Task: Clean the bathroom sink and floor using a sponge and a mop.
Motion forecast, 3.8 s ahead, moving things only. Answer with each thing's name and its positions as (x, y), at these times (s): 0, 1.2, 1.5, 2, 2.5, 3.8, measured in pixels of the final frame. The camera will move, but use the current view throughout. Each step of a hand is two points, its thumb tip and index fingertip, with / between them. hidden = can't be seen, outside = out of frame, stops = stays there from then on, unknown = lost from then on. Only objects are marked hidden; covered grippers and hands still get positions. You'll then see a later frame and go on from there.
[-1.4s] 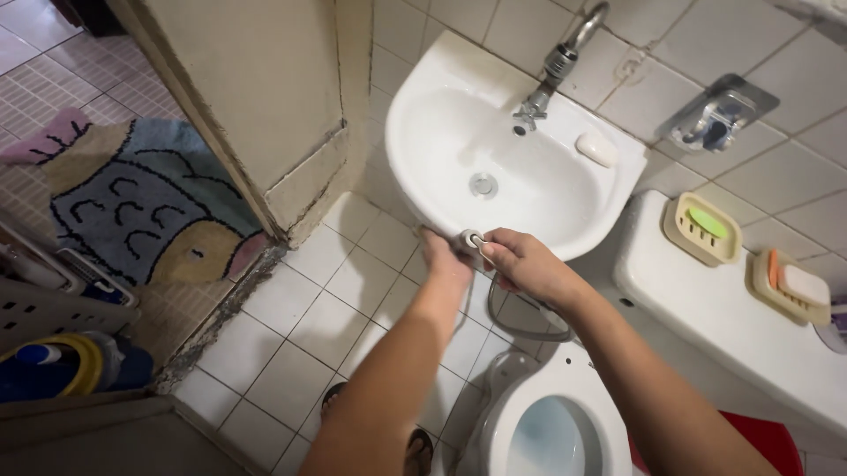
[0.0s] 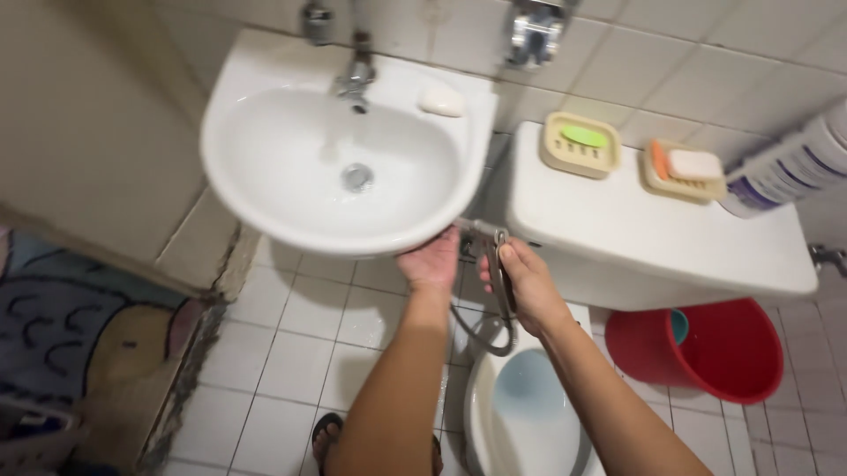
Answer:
chrome bidet sprayer: (498, 264) (518, 222) (495, 226) (484, 221) (514, 222) (531, 247)
green and yellow sponge: hidden (441, 186) (371, 187) (371, 189) (396, 176) hidden
left hand: (399, 225)/(415, 202) (446, 183)/(435, 174) (373, 181)/(366, 180) (370, 182)/(362, 177) (394, 172)/(391, 159) (406, 210)/(418, 189)
right hand: (505, 246)/(488, 248) (531, 199)/(511, 204) (506, 201)/(489, 212) (493, 198)/(473, 204) (529, 196)/(511, 202) (540, 228)/(521, 227)

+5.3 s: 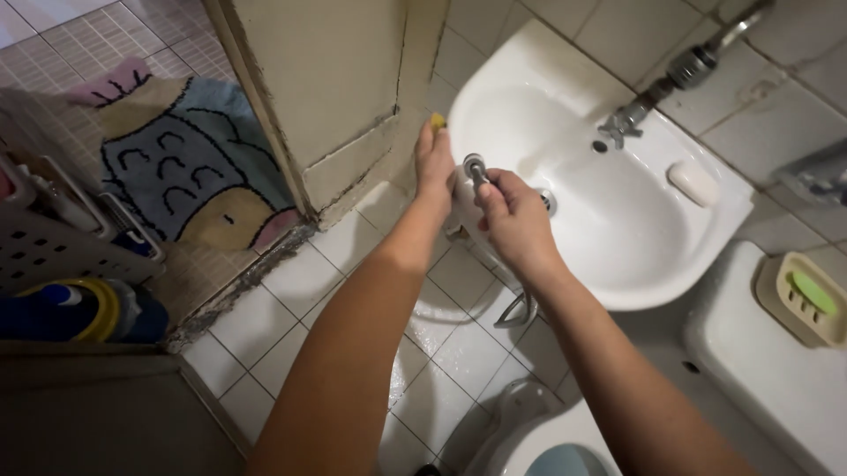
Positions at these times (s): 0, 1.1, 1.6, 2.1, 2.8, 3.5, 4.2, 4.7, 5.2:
chrome bidet sprayer: (480, 178) (525, 332) (611, 394) (635, 388) (626, 395) outside outside outside outside
green and yellow sponge: (438, 123) (480, 293) (560, 352) (590, 361) (574, 411) outside outside outside outside
left hand: (440, 127)/(434, 113) (480, 272)/(474, 272) (554, 345)/(561, 312) (605, 350)/(592, 324) (655, 401)/(607, 411) outside outside outside outside
right hand: (482, 186)/(477, 178) (526, 329)/(516, 336) (634, 374)/(609, 375) (663, 363)/(630, 365) (670, 392)/(644, 380) outside outside outside outside

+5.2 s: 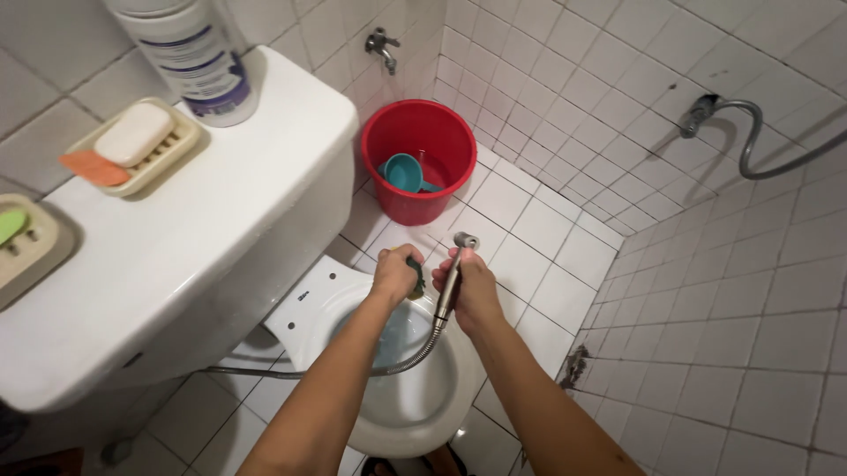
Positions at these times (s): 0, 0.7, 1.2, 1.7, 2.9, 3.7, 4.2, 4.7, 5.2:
chrome bidet sprayer: (453, 275) (413, 245) (436, 182) (432, 165) (415, 172) (430, 176) (445, 167) (448, 182) (422, 209)
green and yellow sponge: (414, 276) (429, 236) (440, 207) (433, 192) (422, 178) (431, 187) (448, 175) (435, 180) (422, 196)
red bucket with teal dipper: (418, 159) (418, 159) (418, 159) (418, 159) (433, 128) (470, 138) (502, 127) (516, 105) (516, 105)
left hand: (411, 272)/(420, 259) (417, 235)/(416, 252) (439, 184)/(438, 197) (438, 160)/(431, 175) (415, 160)/(419, 179) (433, 165)/(432, 179) (449, 153)/(450, 170) (456, 176)/(450, 186) (423, 209)/(419, 216)
right hand: (467, 249)/(452, 254) (419, 216)/(409, 226) (458, 154)/(449, 177) (469, 158)/(469, 167) (467, 184)/(458, 179) (505, 200)/(503, 200) (519, 207)/(518, 197) (455, 166)/(447, 176) (421, 198)/(416, 204)

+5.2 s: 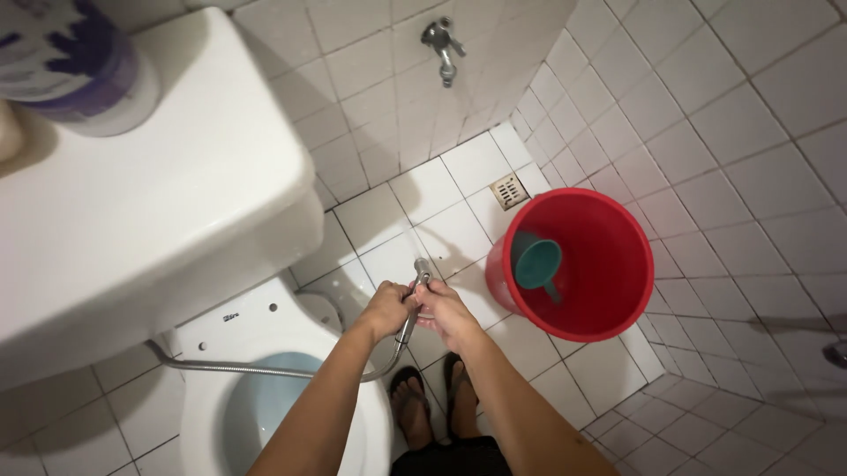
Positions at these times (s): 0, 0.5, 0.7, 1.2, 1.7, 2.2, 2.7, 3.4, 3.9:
chrome bidet sprayer: (416, 296) (439, 292) (428, 293) (448, 278) (444, 331) (453, 287) (492, 231) (501, 216) (457, 205)
green and yellow sponge: (425, 277) (391, 298) (390, 289) (404, 264) (402, 263) (404, 270) (411, 244) (436, 233) (405, 236)
left hand: (418, 297)/(412, 297) (390, 309)/(399, 285) (390, 300)/(397, 275) (401, 278)/(410, 248) (396, 275)/(408, 249) (400, 281)/(411, 255) (406, 258)/(418, 227) (431, 247)/(446, 218) (400, 250)/(411, 220)
right hand: (419, 287)/(410, 288) (452, 276)/(442, 275) (434, 282)/(425, 281) (461, 260)/(454, 257) (455, 314)/(449, 316) (474, 265)/(466, 264) (515, 213)/(503, 213) (519, 195)/(507, 192) (470, 194)/(452, 180)

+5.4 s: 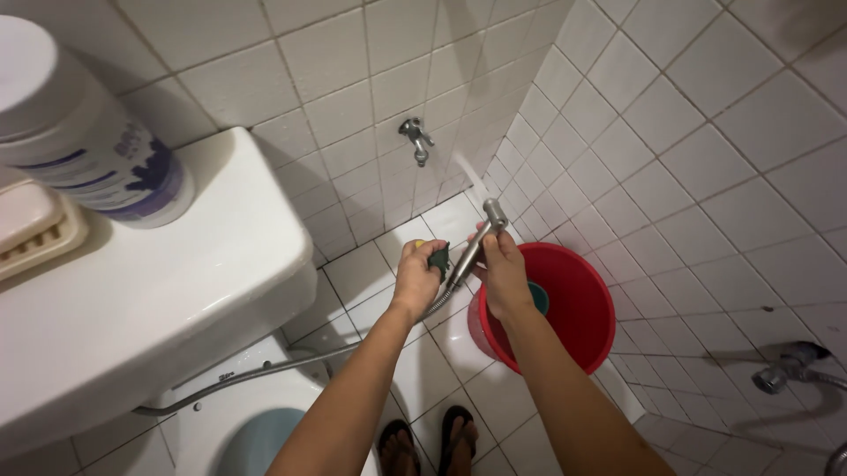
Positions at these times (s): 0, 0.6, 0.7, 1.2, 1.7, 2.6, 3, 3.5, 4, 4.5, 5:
chrome bidet sprayer: (475, 245) (436, 283) (420, 289) (431, 290) (467, 272) (514, 315) (544, 318) (511, 299) (481, 284) (466, 277) (456, 306)
green and yellow sponge: (438, 259) (405, 284) (393, 290) (413, 301) (468, 292) (512, 336) (539, 338) (513, 320) (484, 306) (445, 279) (424, 286)
red bucket with teal dipper: (551, 309) (551, 309) (551, 309) (551, 309) (551, 309) (560, 303) (556, 284) (537, 255) (518, 257) stops
left hand: (433, 268)/(444, 245) (407, 292)/(406, 268) (394, 300)/(390, 275) (408, 299)/(409, 283) (470, 270)/(467, 279) (518, 313)/(511, 326) (544, 318)/(538, 331) (511, 302)/(509, 313) (482, 288)/(480, 295) (458, 270)/(460, 269) (431, 290)/(410, 264)
right hand: (489, 235)/(478, 226) (438, 268)/(427, 269) (421, 276)/(409, 276) (431, 276)/(421, 279) (474, 266)/(464, 268) (600, 368)/(606, 356) (570, 351)/(578, 342) (518, 319)/(529, 318) (491, 298)/(485, 304) (468, 287)/(459, 276) (444, 313)/(443, 301)

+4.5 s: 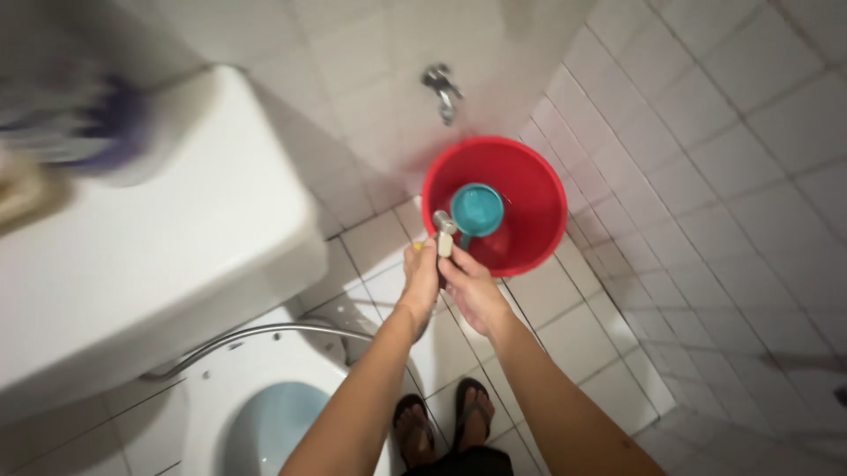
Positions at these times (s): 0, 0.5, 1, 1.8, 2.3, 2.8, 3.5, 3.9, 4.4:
chrome bidet sprayer: (443, 246) (422, 287) (371, 371) (352, 415) outside outside outside outside outside
green and yellow sponge: (418, 247) (381, 257) (320, 254) (359, 248) (290, 308) (298, 370) (328, 372) (338, 299) (281, 342)
left hand: (434, 237)/(439, 236) (390, 264)/(366, 227) (321, 235)/(294, 218) (324, 197)/(373, 191) (324, 313)/(335, 290) (286, 297)/(315, 337) (327, 319)/(353, 328) (353, 289)/(369, 310) (299, 325)/(297, 287)
right hand: (445, 259)/(436, 245) (405, 294)/(406, 279) (363, 337)/(345, 358) (358, 373)/(331, 387) outside outside outside outside outside

